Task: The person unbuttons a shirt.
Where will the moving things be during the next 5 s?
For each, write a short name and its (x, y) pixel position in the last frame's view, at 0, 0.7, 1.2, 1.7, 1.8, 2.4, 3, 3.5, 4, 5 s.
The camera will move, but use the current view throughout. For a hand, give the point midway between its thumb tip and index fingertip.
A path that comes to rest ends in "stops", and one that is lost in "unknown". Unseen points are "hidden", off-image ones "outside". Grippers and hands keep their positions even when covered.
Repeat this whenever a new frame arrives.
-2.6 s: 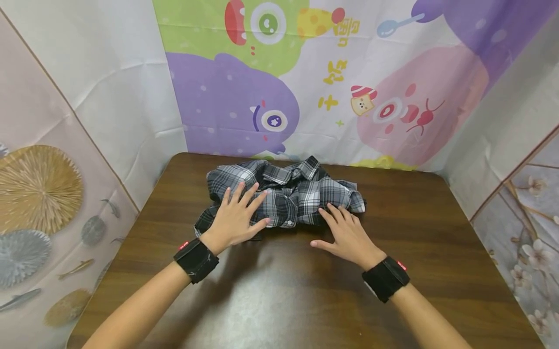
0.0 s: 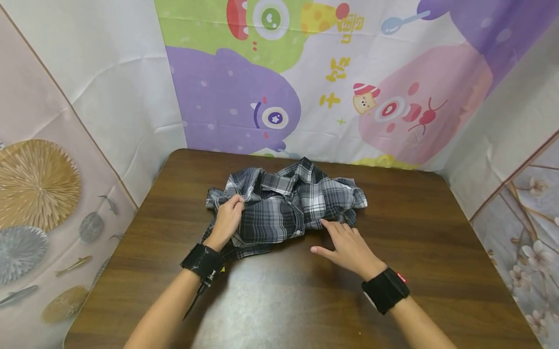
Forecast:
black and white plaid shirt: (284, 207) (283, 214) (283, 218) (281, 218) (281, 218) (282, 219) (283, 218) (281, 219) (283, 222) (287, 230)
left hand: (242, 204) (253, 236) (259, 249) (261, 252) (261, 252) (260, 252) (260, 253) (260, 247) (264, 199) (269, 206)
right hand: (313, 231) (308, 233) (307, 210) (315, 177) (316, 177) (319, 193) (323, 188) (323, 190) (326, 198) (336, 220)

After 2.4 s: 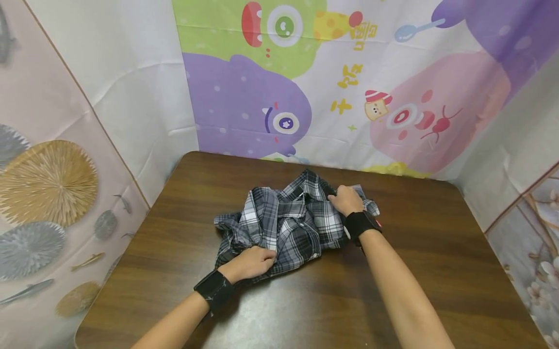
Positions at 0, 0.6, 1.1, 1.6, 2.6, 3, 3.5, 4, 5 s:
black and white plaid shirt: (290, 224) (292, 223) (290, 224) (292, 227) (296, 235) (297, 235) (299, 235) (298, 229) (303, 230)
left hand: (268, 256) (268, 257) (268, 251) (273, 203) (278, 210) (277, 204) (279, 196) (275, 183) (268, 220)
right hand: (328, 198) (333, 194) (333, 196) (336, 204) (346, 226) (353, 221) (336, 194) (328, 195) (346, 181)

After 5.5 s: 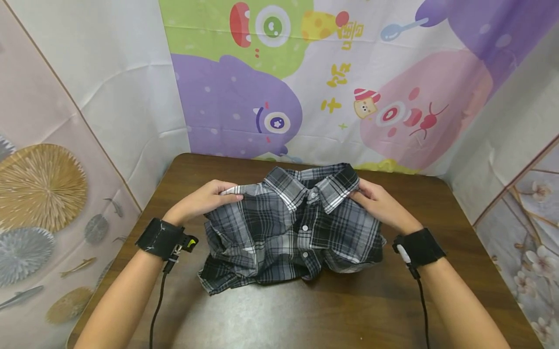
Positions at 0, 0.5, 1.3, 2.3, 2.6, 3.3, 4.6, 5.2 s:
black and white plaid shirt: (293, 226) (290, 226) (287, 228) (291, 223) (290, 218) (289, 210) stops
left hand: (236, 199) (237, 175) (234, 165) (241, 183) (246, 169) (263, 179) (248, 191) (221, 217)
right hand: (338, 186) (340, 204) (355, 245) (347, 177) (343, 169) (314, 182) (354, 196) (355, 218)

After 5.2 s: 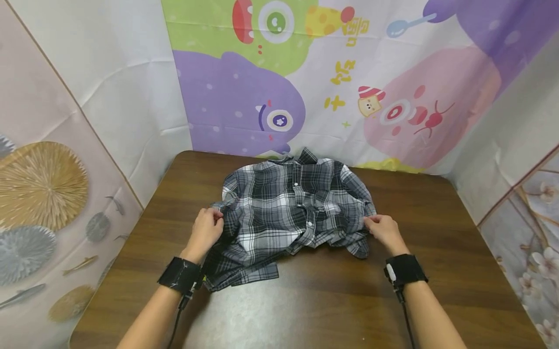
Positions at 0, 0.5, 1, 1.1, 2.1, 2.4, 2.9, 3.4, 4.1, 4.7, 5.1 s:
black and white plaid shirt: (292, 211) (291, 212) (292, 211) (292, 211) (289, 217) (289, 216) (288, 218) (289, 227) (289, 238) (288, 227) (288, 242)
left hand: (222, 216) (225, 228) (212, 206) (210, 204) (201, 223) (196, 235) (207, 233) (202, 220) (196, 270) (191, 237) (192, 264)
right hand: (358, 217) (355, 227) (370, 202) (372, 200) (371, 230) (365, 254) (362, 235) (372, 226) (364, 285) (375, 251) (372, 286)

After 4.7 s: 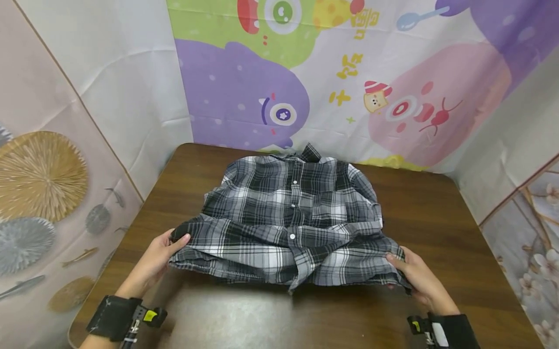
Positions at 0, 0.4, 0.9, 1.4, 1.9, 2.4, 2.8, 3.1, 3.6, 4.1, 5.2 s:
black and white plaid shirt: (291, 223) (290, 238) (291, 242) (291, 242) (290, 245) stops
left hand: (193, 232) (193, 259) (204, 236) (263, 236) (265, 245) unknown
right hand: (378, 248) (374, 283) (378, 255) (320, 240) (316, 249) unknown

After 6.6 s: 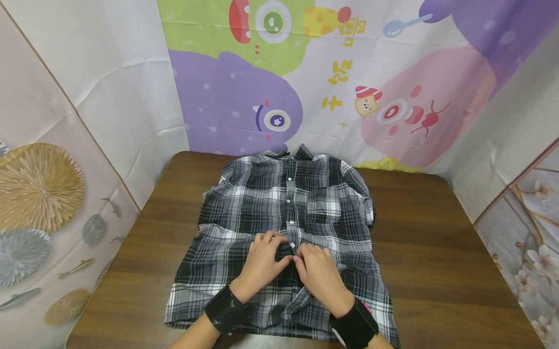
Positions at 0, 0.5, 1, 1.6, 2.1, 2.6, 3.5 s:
left hand: (286, 245) (288, 238) (287, 232) (288, 221) (286, 226) stops
right hand: (293, 255) (292, 251) (290, 233) (289, 220) (288, 226) stops

